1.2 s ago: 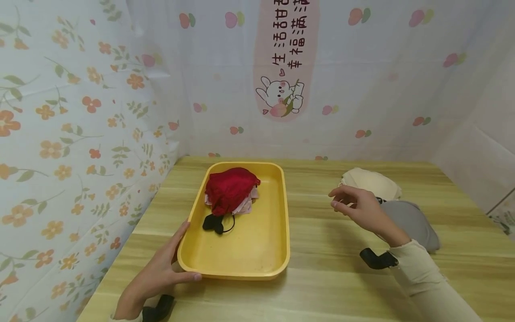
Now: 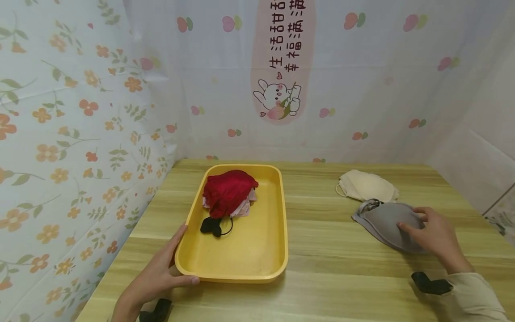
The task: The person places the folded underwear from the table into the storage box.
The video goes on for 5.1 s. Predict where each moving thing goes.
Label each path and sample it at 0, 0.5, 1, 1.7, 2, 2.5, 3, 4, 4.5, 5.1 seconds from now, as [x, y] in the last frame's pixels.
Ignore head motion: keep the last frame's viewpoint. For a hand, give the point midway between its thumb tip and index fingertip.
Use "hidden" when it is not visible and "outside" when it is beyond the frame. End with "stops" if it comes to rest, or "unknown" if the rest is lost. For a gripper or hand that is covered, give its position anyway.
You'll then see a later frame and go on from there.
folded gray bra: [393, 225] [391, 227] [389, 224] [386, 220] [379, 213] [357, 200] [325, 192] [273, 214] [249, 234] [233, 245]

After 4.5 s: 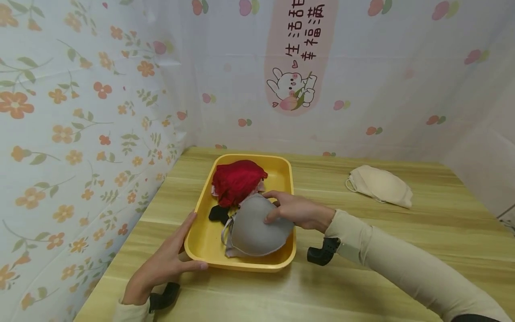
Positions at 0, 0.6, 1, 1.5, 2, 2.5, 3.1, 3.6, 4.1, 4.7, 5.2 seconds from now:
folded gray bra: [258, 226] [242, 236] stops
folded cream bra: [381, 185] [381, 185] [381, 185] [381, 185] [381, 185] [381, 185] [381, 185] [381, 185] [383, 179] [384, 180] [388, 176]
right hand: [264, 208] [252, 223] [256, 218] [275, 202] [322, 172] [352, 170] [394, 172] [400, 177] [392, 180] [392, 177] [395, 168]

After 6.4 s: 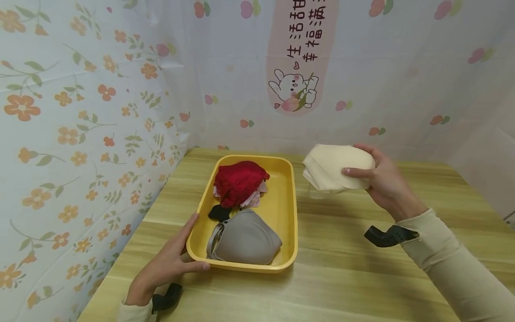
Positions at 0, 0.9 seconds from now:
folded cream bra: [339, 167] [276, 195]
right hand: [351, 156] [286, 182]

